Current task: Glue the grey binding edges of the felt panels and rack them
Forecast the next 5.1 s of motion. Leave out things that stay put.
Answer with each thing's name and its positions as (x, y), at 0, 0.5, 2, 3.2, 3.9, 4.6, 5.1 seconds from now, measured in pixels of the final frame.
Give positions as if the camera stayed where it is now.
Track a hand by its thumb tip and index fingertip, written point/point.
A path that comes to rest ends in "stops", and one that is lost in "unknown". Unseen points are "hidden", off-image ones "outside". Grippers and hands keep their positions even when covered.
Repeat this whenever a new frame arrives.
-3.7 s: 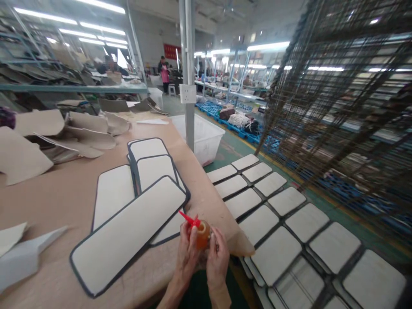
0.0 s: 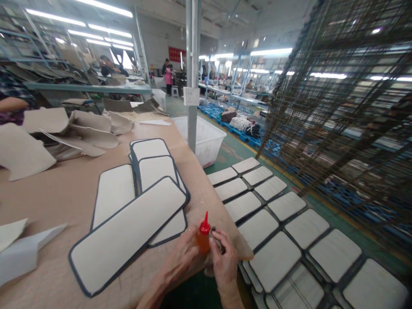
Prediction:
amber glue squeeze bottle with red nozzle: (203, 239) (202, 238) (202, 237) (199, 241) (192, 241) (191, 241) (187, 242)
crumpled beige wiping rag: (218, 243) (216, 235) (211, 222) (219, 212) (207, 237) (203, 225) (198, 217)
left hand: (201, 242)/(206, 225) (204, 234)/(206, 221) (201, 229)/(200, 217) (201, 236)/(198, 227) (194, 238)/(192, 228) (194, 242)/(193, 223) (196, 247)/(192, 224)
right hand: (214, 238)/(210, 233) (211, 231)/(206, 227) (209, 222)/(206, 216) (220, 223)/(216, 217) (213, 235)/(206, 237) (205, 216)/(200, 214) (194, 239)/(192, 221)

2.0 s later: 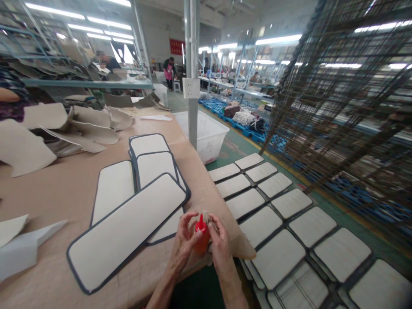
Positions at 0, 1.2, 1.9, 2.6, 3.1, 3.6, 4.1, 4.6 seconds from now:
amber glue squeeze bottle with red nozzle: (201, 238) (198, 241) (190, 241) (189, 242) (185, 243) (186, 242) (186, 243) (185, 238)
crumpled beige wiping rag: (211, 221) (220, 210) (207, 237) (203, 224) (197, 216) stops
left hand: (200, 229)/(199, 216) (200, 237)/(197, 226) (192, 238)/(191, 227) (193, 242)/(191, 222) (195, 247)/(191, 223) (192, 250)/(185, 224) (194, 250)/(187, 224) (192, 249)/(188, 219)
right hand: (209, 222)/(205, 215) (221, 222)/(217, 216) (214, 234)/(205, 236) (205, 215)/(199, 212) (193, 240)/(190, 221) (185, 239)/(194, 234) (190, 241)/(194, 226) (190, 234)/(195, 218)

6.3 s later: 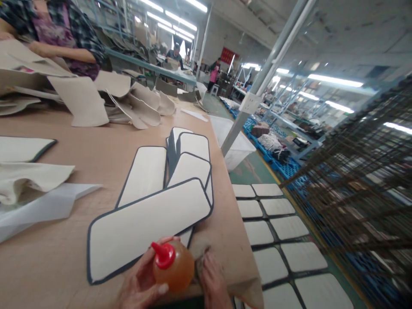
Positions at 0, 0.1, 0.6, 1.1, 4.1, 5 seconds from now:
amber glue squeeze bottle with red nozzle: (174, 267) (169, 264) (163, 261) (161, 274) outside hidden
crumpled beige wiping rag: (202, 264) (207, 261) (214, 213) hidden hidden (163, 283)
left hand: (167, 280)/(170, 240) (164, 277)/(167, 237) (158, 274)/(162, 236) (153, 280)/(159, 241) outside/(130, 299) unknown
right hand: (212, 254)/(204, 243) (221, 253)/(213, 244) (222, 219)/(216, 215) unknown

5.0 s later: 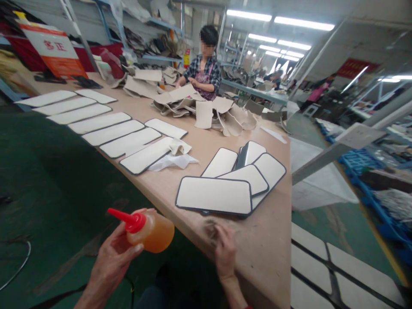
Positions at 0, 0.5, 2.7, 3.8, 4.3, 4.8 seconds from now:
amber glue squeeze bottle with red nozzle: (151, 233) (141, 224) (279, 204) stops
crumpled beige wiping rag: (212, 229) (210, 235) (287, 255) (268, 235) (264, 233) (257, 241)
left hand: (147, 240)/(145, 209) (134, 232)/(137, 204) (289, 212)/(283, 199) (241, 241)/(243, 230) (235, 245)/(241, 233) (239, 244)/(243, 237)
right hand: (214, 237)/(208, 228) (213, 250)/(206, 235) (295, 258)/(284, 256) (273, 248)/(266, 238) (273, 242)/(264, 234) (269, 245)/(260, 239)

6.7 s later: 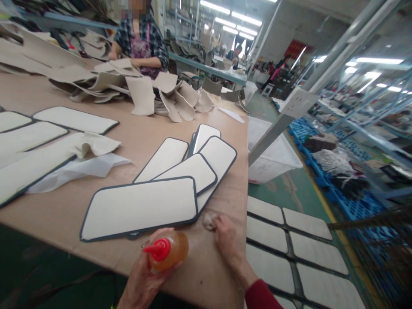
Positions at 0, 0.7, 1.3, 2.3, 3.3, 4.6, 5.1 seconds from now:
amber glue squeeze bottle with red nozzle: hidden (216, 223) (225, 206) (220, 208) stops
crumpled beige wiping rag: (210, 221) (220, 269) (225, 266) (229, 266) (231, 253) (190, 271) (201, 277)
right hand: (214, 234)/(205, 233) (236, 251)/(225, 249) (234, 272)/(222, 266) (234, 279)/(226, 271) (226, 260)/(218, 246) (198, 287)/(188, 275) (203, 292)/(192, 279)

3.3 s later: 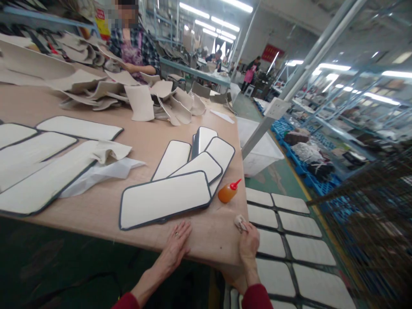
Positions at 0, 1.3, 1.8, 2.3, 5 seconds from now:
crumpled beige wiping rag: (240, 223) (212, 240) (220, 243) hidden (68, 302)
left hand: (182, 248)/(193, 228) (182, 247)/(191, 226) (182, 247)/(191, 226) (182, 247)/(191, 226) (58, 297)/(68, 293)
right hand: (237, 229)/(229, 221) (220, 249)/(211, 243) (224, 253)/(214, 246) unknown

